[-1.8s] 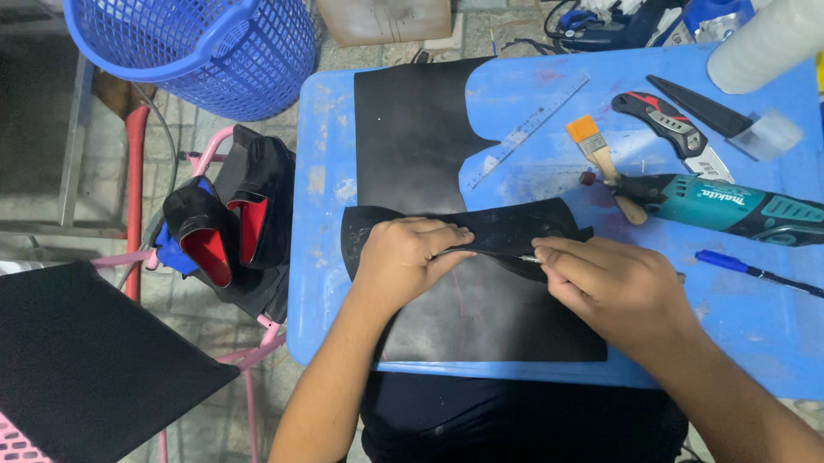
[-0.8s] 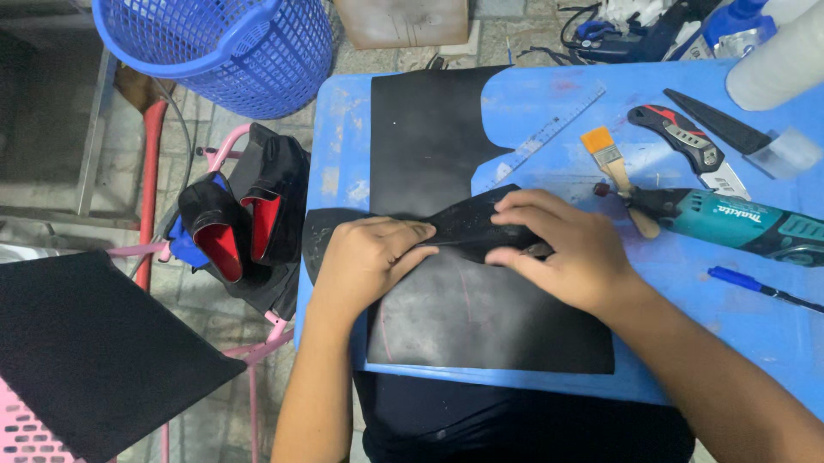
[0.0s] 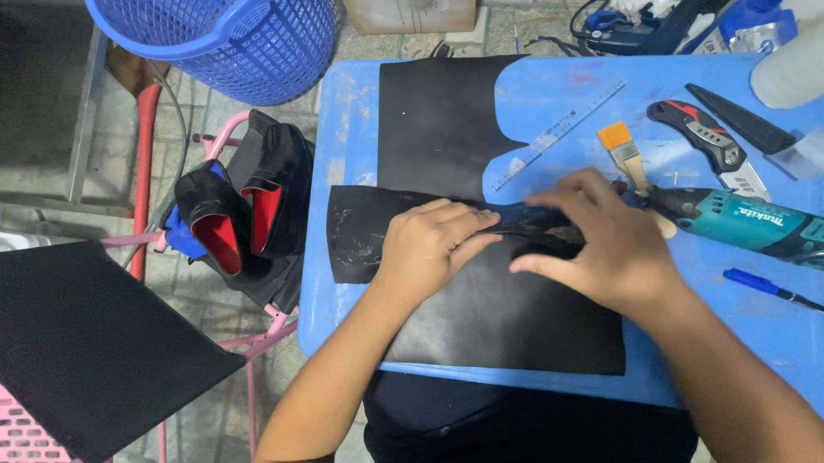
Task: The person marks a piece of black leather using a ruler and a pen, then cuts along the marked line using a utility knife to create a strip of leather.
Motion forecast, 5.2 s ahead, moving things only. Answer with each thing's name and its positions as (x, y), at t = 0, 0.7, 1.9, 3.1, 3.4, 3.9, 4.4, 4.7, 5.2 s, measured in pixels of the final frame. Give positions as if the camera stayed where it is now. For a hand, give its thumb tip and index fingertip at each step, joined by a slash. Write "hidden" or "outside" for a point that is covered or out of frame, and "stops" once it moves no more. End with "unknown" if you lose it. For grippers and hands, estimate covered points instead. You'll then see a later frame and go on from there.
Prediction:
black leather strip: (431, 216) (433, 216) (442, 218) (432, 222) (435, 229) (430, 234) (415, 239) stops
slim silver and red utility knife: (560, 234) (518, 233) (539, 246) (581, 255) (603, 249) (597, 234) (562, 237) (558, 236) (552, 235)
left hand: (498, 241)/(492, 218) (496, 238)/(490, 220) (498, 238)/(490, 222) (503, 253)/(513, 219) (548, 286)/(532, 194) (544, 272)/(542, 196) (531, 243)/(523, 199) (529, 235)/(518, 210) (525, 234)/(519, 209)
right hand: (526, 261)/(546, 210) (531, 250)/(521, 226) (551, 267)/(549, 242) (581, 269)/(578, 247) (583, 255)/(583, 232) (561, 262)/(564, 220) (572, 251)/(571, 227) (573, 245)/(565, 225) (563, 249)/(554, 225)

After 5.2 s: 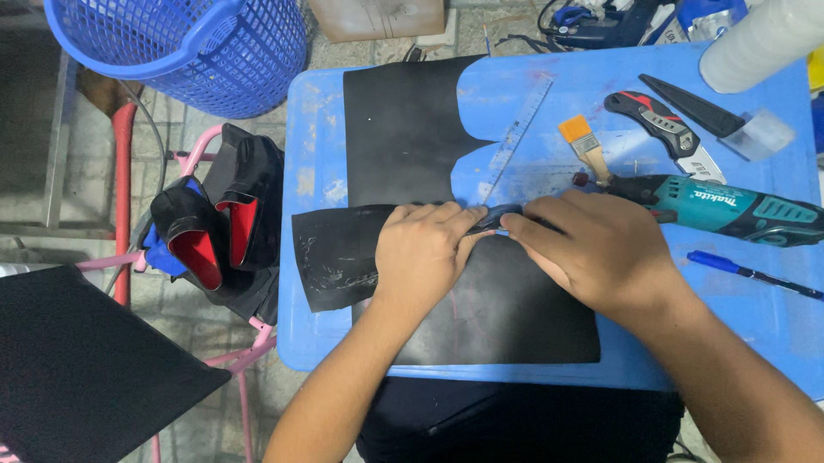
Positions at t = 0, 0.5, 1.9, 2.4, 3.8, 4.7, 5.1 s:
black leather strip: (380, 244) (380, 243) (377, 245) (423, 250) (453, 304) (526, 251) (549, 286)
large black leather sheet: (404, 184) (404, 184) (404, 184) (404, 184) (404, 184) (404, 225) (337, 207)
slim silver and red utility knife: (510, 233) (511, 233) hidden (569, 227) (520, 184) (573, 205) (575, 229)
left hand: (490, 234)/(482, 209) (487, 234)/(482, 209) (491, 232)/(477, 212) (519, 256)/(475, 181) (475, 215)/(453, 198) (423, 279)/(330, 207) (314, 229)/(296, 132)
right hand: (522, 246)/(510, 223) (526, 245)/(516, 223) (581, 227)/(567, 200) (527, 230)/(527, 210) (475, 176)/(469, 183) (541, 219)/(545, 181) (550, 243)/(547, 216)

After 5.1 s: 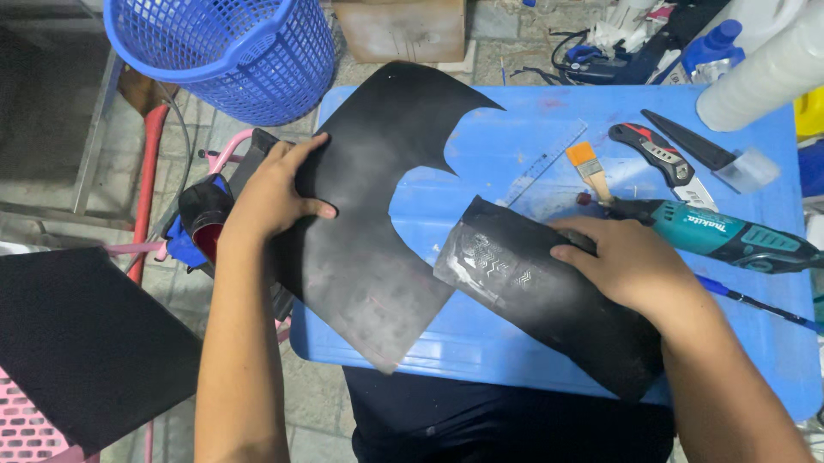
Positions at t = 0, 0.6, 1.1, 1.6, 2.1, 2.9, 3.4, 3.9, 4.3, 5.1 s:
black leather strip: (551, 293) (557, 300) (551, 304) (524, 290) stops
slim silver and red utility knife: (579, 240) (558, 239) (549, 225) (531, 207) (465, 213) (463, 218) (466, 221) (458, 219) (453, 220) (461, 228)
left hand: (331, 224)/(324, 132) (463, 310)/(440, 252) (454, 303)/(433, 246) (456, 241)/(442, 223) (443, 234)/(426, 207) (442, 229)/(422, 211) (434, 228)/(430, 213) (433, 227)/(428, 215) (444, 240)/(420, 218) (451, 241)/(425, 222)
right hand: (555, 252)/(553, 227) (547, 259)/(544, 237) (530, 256)/(544, 220) (507, 232)/(528, 208) (469, 222)/(463, 203) (467, 231)/(460, 209) (467, 231)/(455, 206) (464, 236)/(454, 210) (463, 232)/(456, 210) (492, 253)/(474, 216)

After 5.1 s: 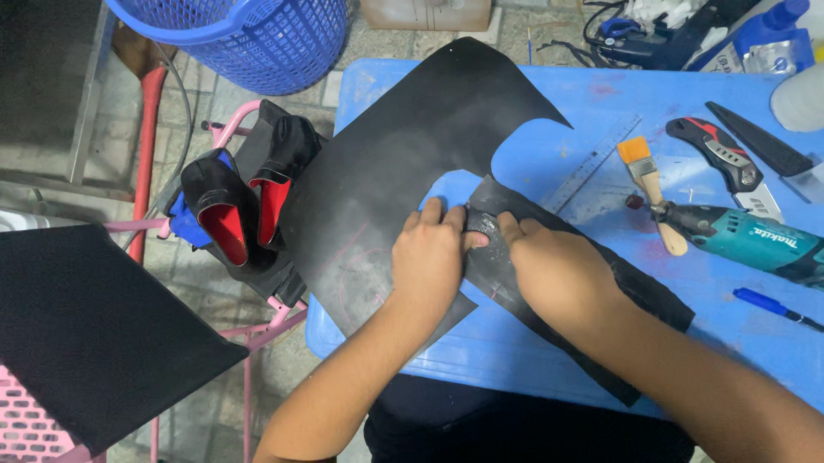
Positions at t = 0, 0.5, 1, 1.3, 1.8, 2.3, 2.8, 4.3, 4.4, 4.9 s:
black leather strip: (564, 293) (564, 289) (562, 289) (553, 290) (556, 301) (554, 308) (551, 309) (545, 313) stops
slim silver and red utility knife: (500, 226) (515, 235) (527, 243) (539, 247) (566, 225) (550, 231) (510, 221) (507, 228) (512, 230) (529, 242)
left hand: (488, 240)/(459, 217) (487, 238)/(458, 218) (486, 239)/(460, 215) (484, 238)/(454, 205) (494, 235)/(487, 212) (485, 226)/(481, 198) (481, 229)/(477, 206) (486, 232)/(485, 213) stops
right hand: (533, 256)/(513, 213) (558, 280)/(534, 231) (556, 272)/(539, 237) (549, 267)/(541, 237) (522, 257)/(531, 209) (518, 259)/(521, 219) (521, 238)/(501, 205) (528, 257)/(517, 217) (534, 262)/(521, 216) (556, 271)/(541, 234)

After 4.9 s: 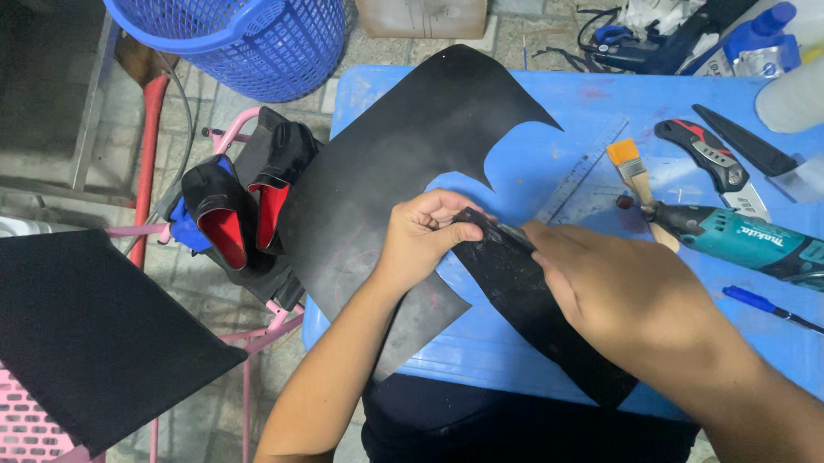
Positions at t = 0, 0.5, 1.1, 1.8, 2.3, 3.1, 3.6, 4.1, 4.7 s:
black leather strip: (538, 311) (533, 308) (530, 309) (532, 309) (533, 308) (555, 291) (565, 303) (550, 298) (543, 282)
slim silver and red utility knife: (520, 239) (517, 235) (514, 236) (525, 243) (532, 249) (517, 167) (526, 161) (516, 155) (553, 208)
left hand: (480, 232)/(477, 215) (480, 229)/(478, 210) (480, 228)/(478, 209) (478, 227)/(478, 209) (479, 227)/(476, 211) (484, 231)/(471, 184) (516, 221)/(499, 216) (500, 210)/(491, 204) (491, 222)/(473, 197)
right hand: (546, 267)/(532, 231) (528, 264)/(529, 228) (526, 268)/(522, 232) (541, 275)/(539, 241) (549, 286)/(548, 249) (497, 198)/(477, 168) (504, 183)/(509, 184) (495, 168)/(499, 173) (520, 218)/(515, 188)

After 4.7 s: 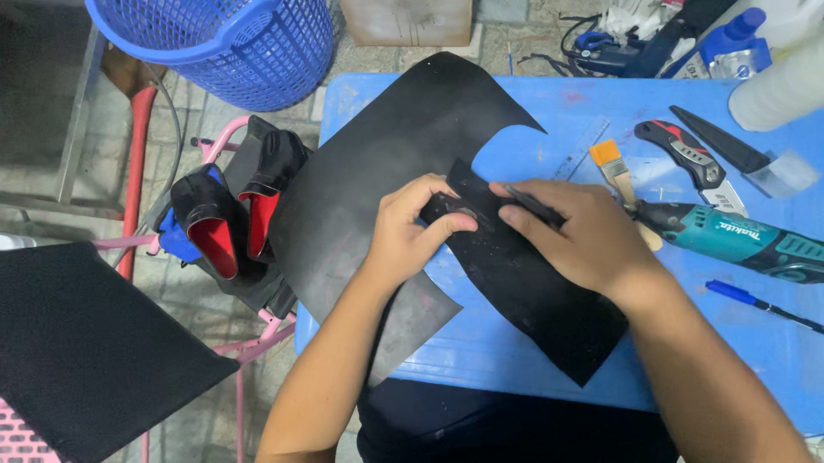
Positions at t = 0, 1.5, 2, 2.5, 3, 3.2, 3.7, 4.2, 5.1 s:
black leather strip: (530, 280) (413, 240) (382, 251) (375, 216) (450, 232) (523, 240) (710, 294) (655, 313) (617, 345)
slim silver and red utility knife: (538, 208) (569, 203) stops
left hand: (478, 224)/(461, 200) (344, 311)/(357, 272) (324, 301)/(331, 269) (352, 285)/(356, 252) (468, 234)/(478, 209) (488, 220)/(497, 197) (497, 215)/(504, 194) (503, 255)/(510, 243) (603, 280)/(605, 266)
right hand: (506, 219)/(501, 189) (603, 175)/(604, 168) (764, 167)/(773, 164) (661, 233)/(672, 216) (562, 328)/(585, 243) (602, 335)/(648, 259) (692, 304)/(690, 266) (635, 298)/(635, 285) (588, 263)/(578, 276)

